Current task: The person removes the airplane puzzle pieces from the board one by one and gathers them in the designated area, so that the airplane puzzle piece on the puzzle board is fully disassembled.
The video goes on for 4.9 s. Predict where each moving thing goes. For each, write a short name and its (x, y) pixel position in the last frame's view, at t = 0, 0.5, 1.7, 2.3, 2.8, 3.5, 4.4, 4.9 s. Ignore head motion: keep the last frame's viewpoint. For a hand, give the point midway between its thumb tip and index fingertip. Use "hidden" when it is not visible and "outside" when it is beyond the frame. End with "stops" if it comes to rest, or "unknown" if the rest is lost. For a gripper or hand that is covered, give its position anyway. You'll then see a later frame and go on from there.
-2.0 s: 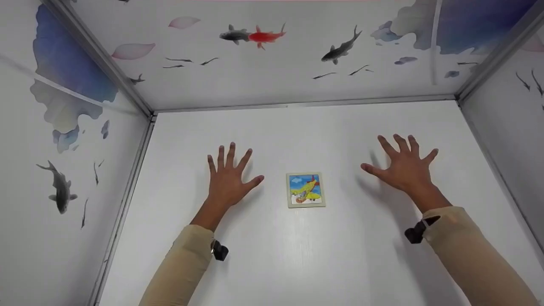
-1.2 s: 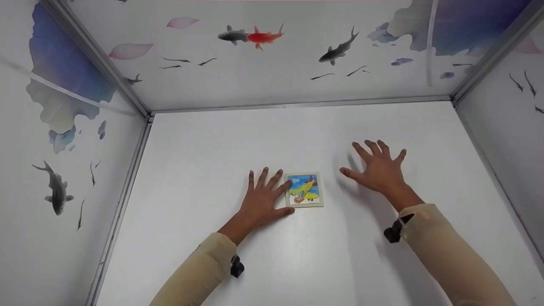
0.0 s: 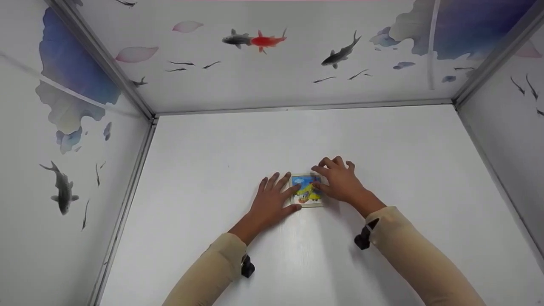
blue corner puzzle piece with cloud: (298, 180) (298, 180) (297, 182) (297, 181) (297, 183) (297, 183) (322, 179) (340, 176)
right hand: (316, 178) (305, 179) (302, 184) (303, 186) (301, 189) (298, 189) (325, 181) (343, 179)

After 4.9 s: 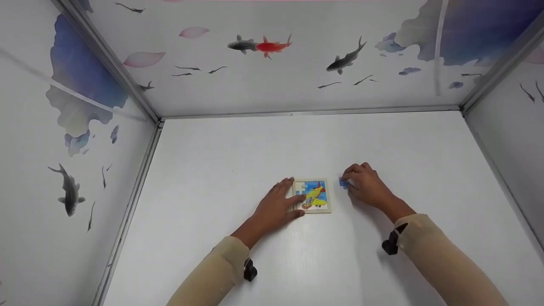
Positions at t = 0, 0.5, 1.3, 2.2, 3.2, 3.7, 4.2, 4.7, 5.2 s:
right hand: (347, 185) (352, 183) (352, 183) (327, 184) (310, 188) stops

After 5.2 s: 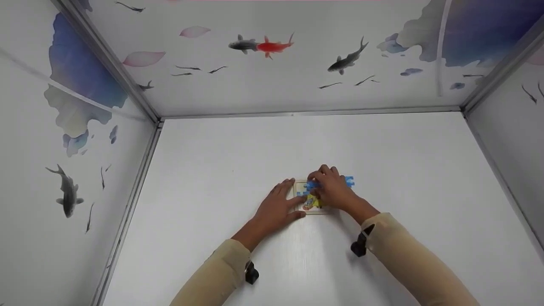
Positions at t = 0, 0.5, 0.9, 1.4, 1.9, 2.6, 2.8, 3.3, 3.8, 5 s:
blue sky edge puzzle piece: (312, 185) (331, 182) (347, 181) (363, 181) stops
right hand: (314, 187) (331, 184) (349, 182) (365, 183) (366, 182) (365, 183) (366, 184) (367, 183) (368, 183) (327, 187)

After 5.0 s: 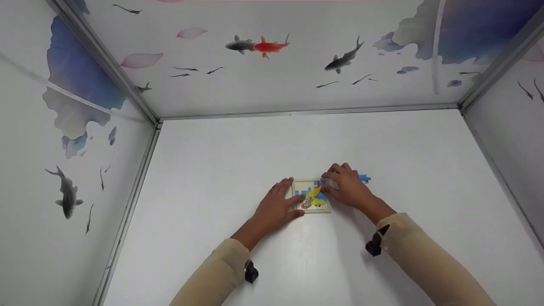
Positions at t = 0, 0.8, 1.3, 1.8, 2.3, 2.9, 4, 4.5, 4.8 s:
puzzle piece with red airplane tail: (319, 184) (319, 186) (319, 185) (319, 186) (319, 185) (320, 185) (358, 181) (377, 179) (378, 180)
right hand: (325, 185) (320, 188) (321, 188) (321, 187) (320, 188) (320, 187) (359, 184) (377, 182) (378, 183)

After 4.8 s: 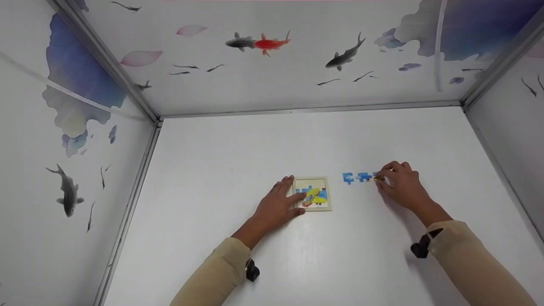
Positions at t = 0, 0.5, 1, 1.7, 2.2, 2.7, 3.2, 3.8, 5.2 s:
right hand: (379, 181) (379, 179) (380, 178) (380, 178) (374, 178) (340, 186) (317, 192) (304, 196) (302, 194)

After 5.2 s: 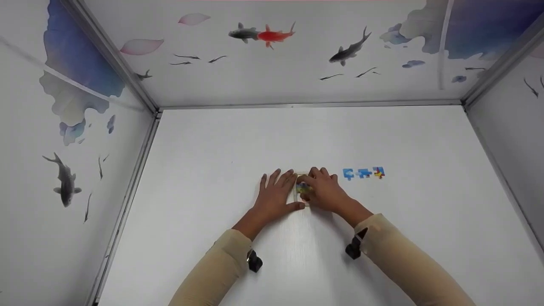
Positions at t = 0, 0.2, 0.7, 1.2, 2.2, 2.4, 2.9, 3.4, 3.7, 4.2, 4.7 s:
blue and yellow wing puzzle piece: (303, 188) (303, 188) (302, 187) (303, 186) (336, 187) (340, 187) (348, 188) stops
right hand: (302, 189) (302, 189) (302, 190) (305, 190) (338, 189) (344, 189) (352, 191) stops

